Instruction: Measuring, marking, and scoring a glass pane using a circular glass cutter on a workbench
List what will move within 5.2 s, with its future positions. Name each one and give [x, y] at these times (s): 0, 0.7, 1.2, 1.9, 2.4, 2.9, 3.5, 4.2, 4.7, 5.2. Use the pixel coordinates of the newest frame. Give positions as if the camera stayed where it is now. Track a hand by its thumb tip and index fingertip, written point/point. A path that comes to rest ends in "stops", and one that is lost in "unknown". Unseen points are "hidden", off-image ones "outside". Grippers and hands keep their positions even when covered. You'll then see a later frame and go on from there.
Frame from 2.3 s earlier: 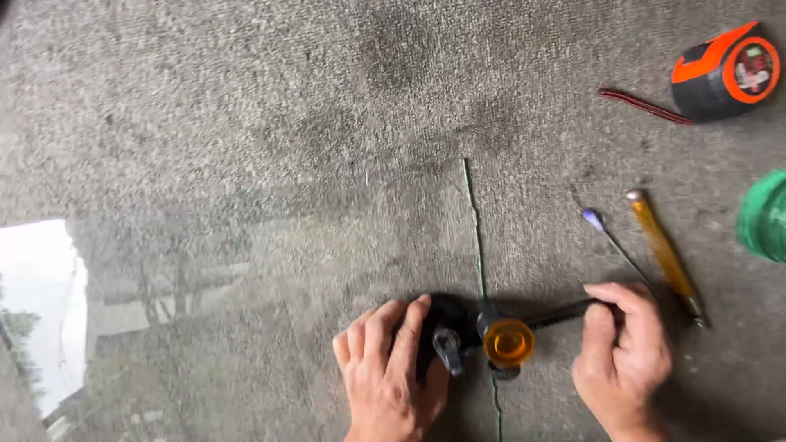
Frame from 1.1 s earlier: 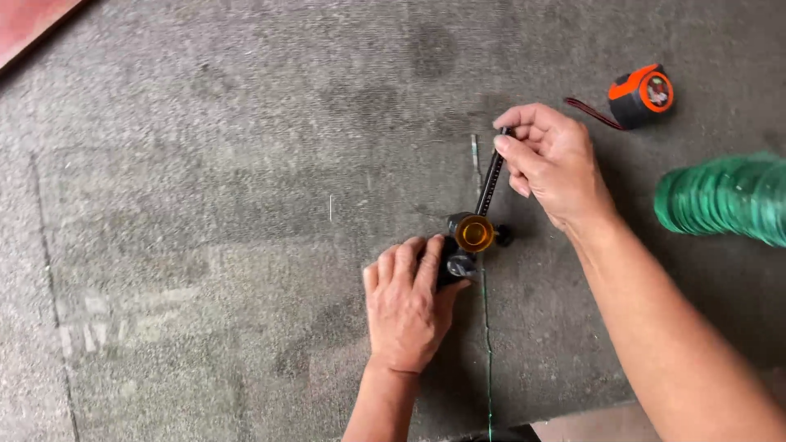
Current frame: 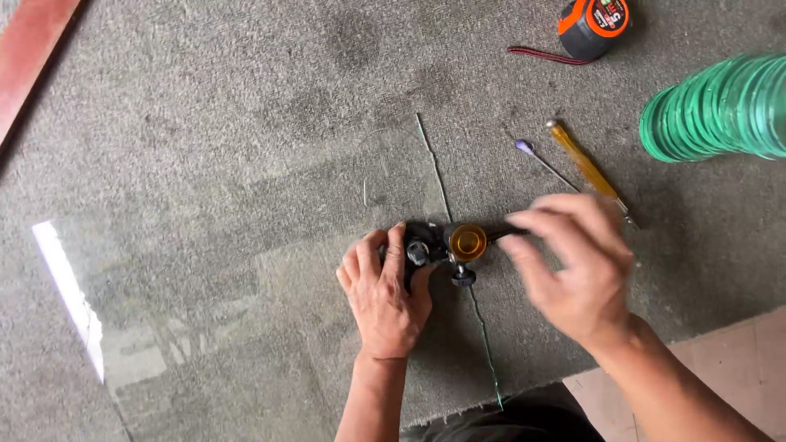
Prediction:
black circular glass cutter with amber knob: [457, 244] [447, 266] [455, 244] stops
thin metal applicator with purple tip: [547, 165] [547, 165] [547, 165] [545, 164] hidden hidden [423, 207] [381, 268] [461, 304] [612, 243]
left hand: [431, 262]/[397, 223] [431, 271]/[402, 226] [377, 290]/[320, 252] [271, 308]/[192, 300] [221, 355]/[126, 369] [248, 326]/[167, 316] [258, 319]/[167, 313] [255, 323]/[168, 309] stops
right hand: [499, 236]/[509, 217] [395, 245]/[424, 249] [490, 235]/[488, 228] [567, 183]/[574, 188] [535, 202]/[505, 196] unknown

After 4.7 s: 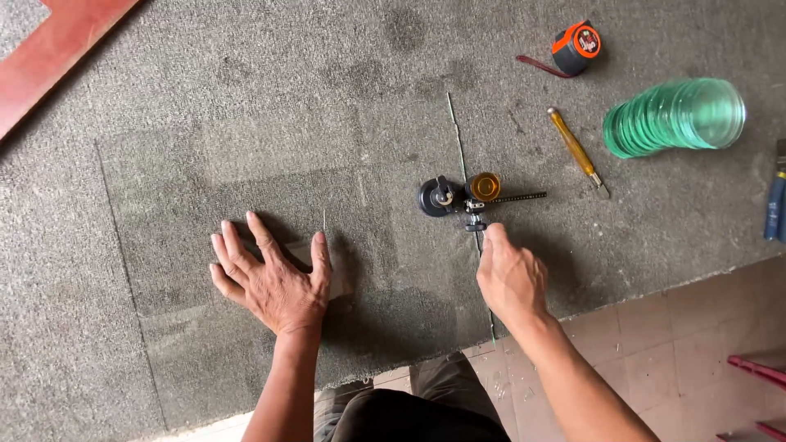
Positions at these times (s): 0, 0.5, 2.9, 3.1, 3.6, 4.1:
black circular glass cutter with amber knob: [474, 196] [474, 196] [456, 221] [434, 225] [415, 233] [406, 249]
thin metal applicator with purple tip: [478, 239] [586, 198] [580, 171] stops
left hand: [319, 236]/[248, 214] [323, 233]/[249, 213] [327, 229]/[265, 202] [322, 241]/[252, 210] [309, 250]/[228, 226] [311, 246]/[223, 227]
right hand: [493, 246]/[486, 251] [589, 231]/[588, 230] [485, 236]/[491, 246] [426, 255]/[434, 266] [428, 252]/[418, 206] [416, 246]/[368, 199]

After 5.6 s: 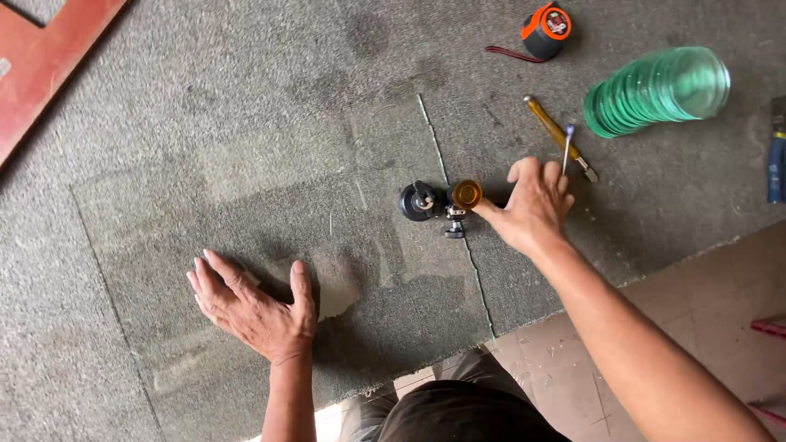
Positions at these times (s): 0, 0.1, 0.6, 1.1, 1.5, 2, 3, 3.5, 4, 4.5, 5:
black circular glass cutter with amber knob: [456, 201] [455, 204] [428, 215] [453, 229] [452, 211] [460, 226] [277, 69] [277, 69] [269, 73] [436, 244] [471, 270]
thin metal applicator with purple tip: [566, 151] [566, 151] [566, 151] [566, 151] [566, 151] [438, 137] [427, 142] stops
yellow-handled pen glass cutter: [559, 136] [559, 136] [559, 136] [559, 136] [559, 136] [559, 136] [466, 212] [516, 190] [550, 164] stops
left hand: [302, 263]/[208, 252] [304, 263]/[212, 250] [434, 230]/[410, 188] [440, 220]/[408, 186] [439, 222]/[421, 184] [445, 254]/[438, 232] [273, 126]/[192, 102] [294, 192]/[216, 174] [270, 103]/[241, 77] [432, 265]/[424, 251] [460, 285]/[454, 265]
right hand: [469, 203]/[513, 180] [471, 203]/[510, 183] [409, 210]/[411, 189] [417, 207]/[411, 194] [555, 191]/[572, 192] [474, 141]/[472, 140] [490, 226]/[485, 216] [533, 205]/[535, 197] [558, 179]/[572, 167] [559, 195]/[568, 183] [495, 258]/[496, 244]

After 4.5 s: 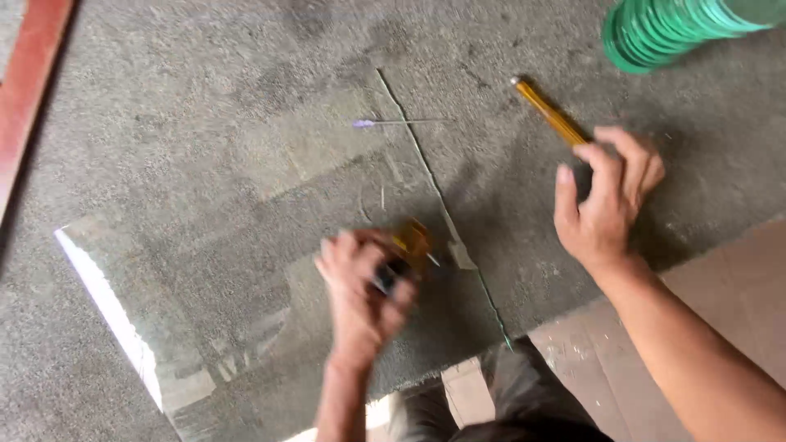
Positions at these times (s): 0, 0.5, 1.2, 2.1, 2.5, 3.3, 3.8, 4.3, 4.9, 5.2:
black circular glass cutter with amber knob: [403, 255] [466, 271] [475, 271] [478, 270] [443, 251] [452, 245] [487, 266] [480, 264] [441, 272] [452, 279]
left hand: [407, 277]/[396, 261] [456, 289]/[446, 267] [459, 282]/[422, 252] [449, 285]/[422, 251] [445, 283]/[418, 253] [446, 283]/[416, 251] [443, 285]/[424, 249] [448, 285]/[425, 249] [441, 280]/[422, 249] [453, 290]/[424, 250]
right hand: [568, 169]/[580, 151] [498, 252]/[499, 234] [540, 239]/[540, 234] [535, 229]/[539, 221] [426, 169]/[420, 148] [449, 155]/[449, 151] [550, 226]/[554, 225] [498, 260]/[505, 238] [422, 285]/[439, 274] [419, 267]/[447, 272]

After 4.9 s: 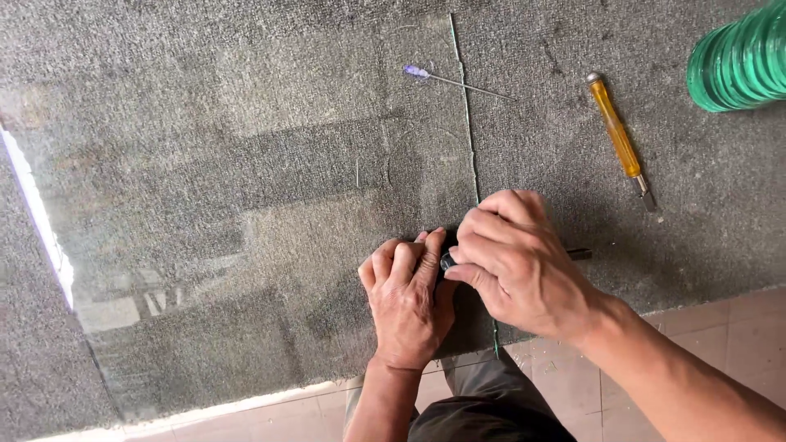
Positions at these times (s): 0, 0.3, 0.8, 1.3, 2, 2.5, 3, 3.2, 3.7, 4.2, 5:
black circular glass cutter with amber knob: [452, 259] [458, 268] [486, 255] [483, 262] [483, 262] [483, 262] [483, 262] [483, 262] [460, 247] [474, 250] [471, 261]
thin metal applicator with purple tip: [457, 83] [457, 83] [457, 83] [457, 83] [477, 130] [529, 141] [546, 147] [536, 149] stops
left hand: [453, 268]/[440, 229] [458, 281]/[443, 231] [284, 229]/[215, 203] [285, 183]/[222, 152] [303, 175]/[243, 138] unknown
right hand: [441, 270]/[463, 262] [438, 249]/[466, 261] [585, 243]/[587, 245] [595, 133]/[582, 143] [526, 142]/[532, 132] [590, 130]/[567, 153] [593, 160]/[578, 175] [574, 170]/[559, 170] [442, 266]/[439, 237] [442, 270]/[455, 241] [441, 270]/[449, 263]

